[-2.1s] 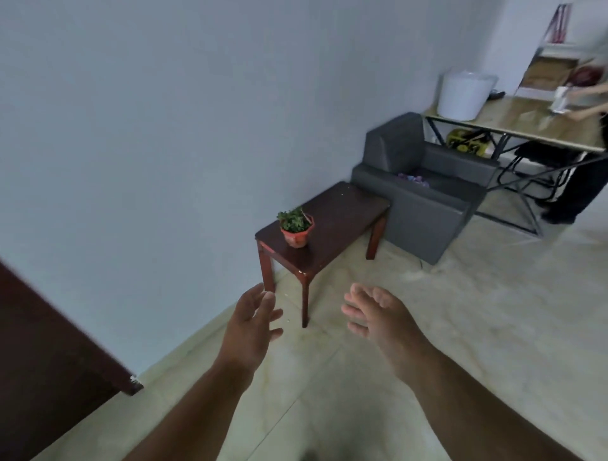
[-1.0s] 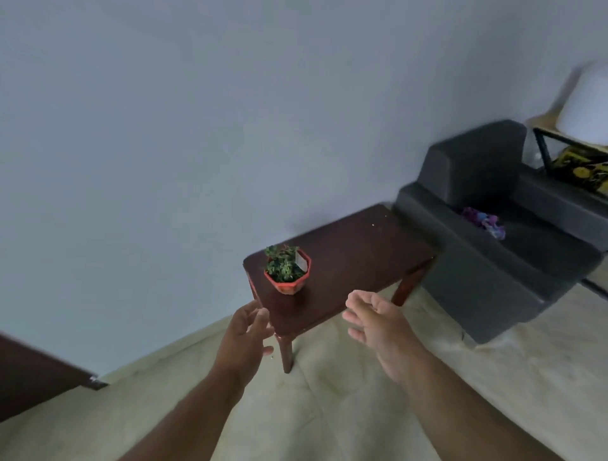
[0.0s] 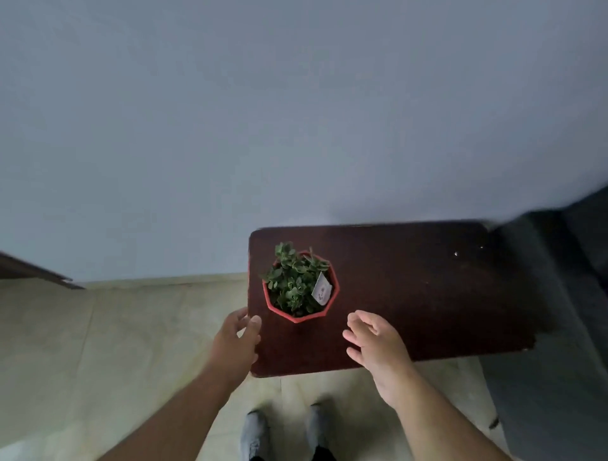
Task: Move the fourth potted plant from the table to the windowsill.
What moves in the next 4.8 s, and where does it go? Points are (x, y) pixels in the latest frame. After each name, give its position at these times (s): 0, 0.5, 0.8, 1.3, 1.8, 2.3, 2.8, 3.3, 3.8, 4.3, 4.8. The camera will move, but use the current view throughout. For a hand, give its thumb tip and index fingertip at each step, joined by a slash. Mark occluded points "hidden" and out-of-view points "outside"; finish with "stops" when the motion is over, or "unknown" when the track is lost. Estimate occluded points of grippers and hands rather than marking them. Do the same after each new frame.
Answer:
leafy plant in red octagonal pot: (300, 286) (299, 287) (300, 286) (241, 277) outside hidden hidden hidden hidden hidden outside
left hand: (256, 317)/(249, 306) (271, 300)/(266, 296) (273, 299)/(281, 286) (189, 313)/(199, 292) unknown
right hand: (351, 317)/(353, 314) (334, 294)/(333, 288) (334, 295)/(329, 286) (295, 277)/(290, 275) outside unknown

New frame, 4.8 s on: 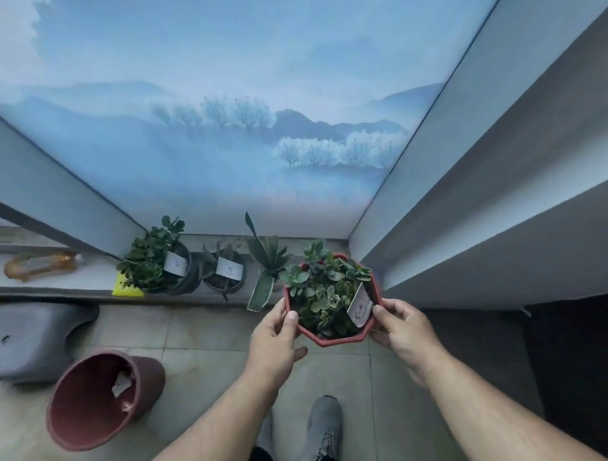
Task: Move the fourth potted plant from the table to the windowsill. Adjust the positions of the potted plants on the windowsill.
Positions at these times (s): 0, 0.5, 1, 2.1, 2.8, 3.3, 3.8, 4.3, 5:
leafy plant in red octagonal pot: (331, 300) (320, 289) (320, 283) (319, 274) stops
left hand: (293, 313)/(294, 292) (298, 301)/(298, 288) (298, 292)/(298, 281) (299, 297)/(295, 291) (180, 339)/(175, 321) (121, 326)/(115, 313) (141, 314)/(133, 304) (143, 284)/(128, 280) (145, 286)/(147, 276)
right hand: (374, 309)/(368, 307) (350, 292)/(342, 286) (346, 287)/(341, 279) (341, 303)/(342, 298) (268, 310)/(261, 303) (208, 287)/(206, 281) (208, 278)/(206, 272) (188, 269)/(188, 264) (186, 284)/(182, 289)

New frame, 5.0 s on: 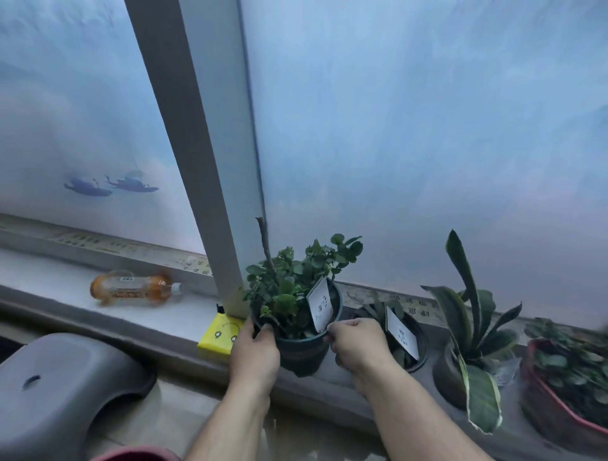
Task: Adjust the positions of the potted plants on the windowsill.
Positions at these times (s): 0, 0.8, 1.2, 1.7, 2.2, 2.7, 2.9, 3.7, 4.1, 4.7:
white plant label with circular print: (320, 305) (304, 315) (300, 314) (294, 315) stops
left hand: (269, 321)/(274, 307) (261, 317)/(254, 303) (271, 321)/(258, 306) (263, 319)/(256, 299) (255, 324)/(244, 315) (373, 358)/(361, 346) (371, 352)/(368, 352) (363, 345)/(360, 326) (382, 361)/(366, 346) (363, 349)/(370, 343)
right hand: (333, 336)/(329, 341) (326, 329)/(328, 330) (334, 317)/(329, 317) (327, 329)/(322, 333) (335, 331)/(333, 333) (437, 343)/(437, 326) (429, 344)/(420, 335) (424, 364)/(423, 351) (430, 363)/(418, 361) (416, 365)/(409, 364)

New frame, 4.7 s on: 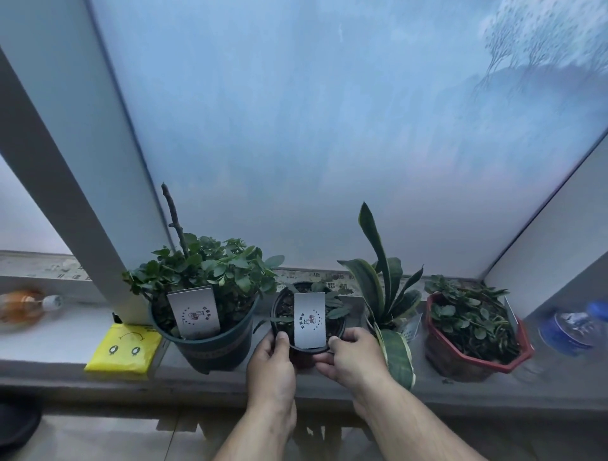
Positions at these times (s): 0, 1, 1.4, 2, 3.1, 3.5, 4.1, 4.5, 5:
left hand: (283, 334)/(290, 326) (329, 309)/(324, 302) (365, 332)/(360, 325) (345, 339)/(351, 340) (377, 294)/(412, 310) (355, 321)/(387, 331) (407, 356)/(390, 329) (402, 349)/(385, 347) (391, 346)/(397, 352)
right hand: (334, 339)/(328, 339) (362, 373)/(357, 379) (485, 379)/(475, 379) (426, 327)/(417, 338) (416, 315)/(394, 328) (419, 310)/(405, 313) (416, 309)/(403, 314) (420, 306)/(387, 325) (418, 311)/(387, 330)

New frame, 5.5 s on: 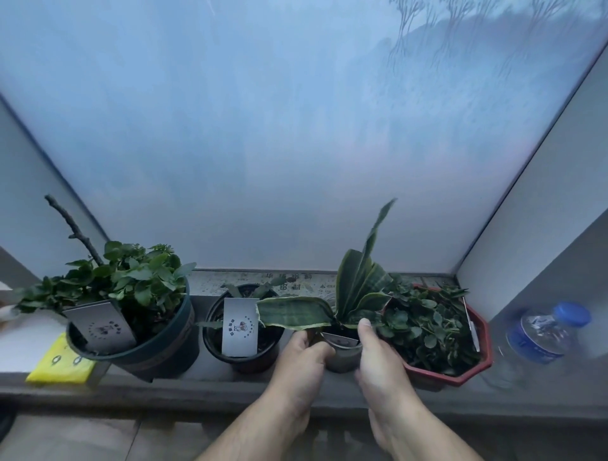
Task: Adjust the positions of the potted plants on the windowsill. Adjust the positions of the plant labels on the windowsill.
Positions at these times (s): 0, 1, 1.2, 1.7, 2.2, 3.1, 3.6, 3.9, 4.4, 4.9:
leafy plant in red octagonal pot: (435, 335) (435, 335) (435, 335) (435, 335) (438, 336) (443, 332) (453, 334) (455, 336) (352, 348) (352, 348)
left hand: (333, 351)/(329, 344) (334, 369)/(341, 336) (340, 373)/(346, 339) (354, 384)/(343, 345) (415, 378)/(404, 346) (405, 353)/(413, 347) (411, 356)/(419, 355) (416, 359)/(419, 354) (412, 364)/(396, 359) (346, 323)/(339, 299)
right hand: (361, 316)/(338, 331) (369, 321)/(340, 333) (374, 316)/(345, 321) (371, 322)/(352, 340) (522, 341)/(497, 330) (478, 363)/(467, 364) (485, 372)/(471, 369) (481, 370)/(468, 370) (491, 373)/(481, 375) (387, 306)/(387, 306)

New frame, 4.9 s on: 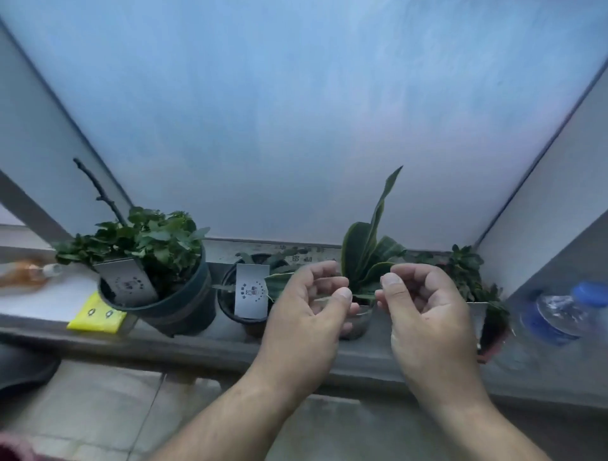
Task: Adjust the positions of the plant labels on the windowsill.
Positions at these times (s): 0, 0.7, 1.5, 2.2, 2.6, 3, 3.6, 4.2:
left hand: (348, 287)/(344, 264) (51, 288)/(30, 266) (62, 287)/(64, 270) (88, 304)/(103, 274) (90, 309)/(115, 279) (79, 301)/(95, 272) (90, 313)/(109, 281) (98, 307)/(123, 277)
right hand: (390, 274)/(390, 274) (199, 294)/(197, 291) (145, 305)/(161, 275) (125, 316)/(131, 276) (115, 322)/(109, 281) (121, 313)/(129, 271) (125, 317)/(154, 272) (125, 321)/(103, 286)

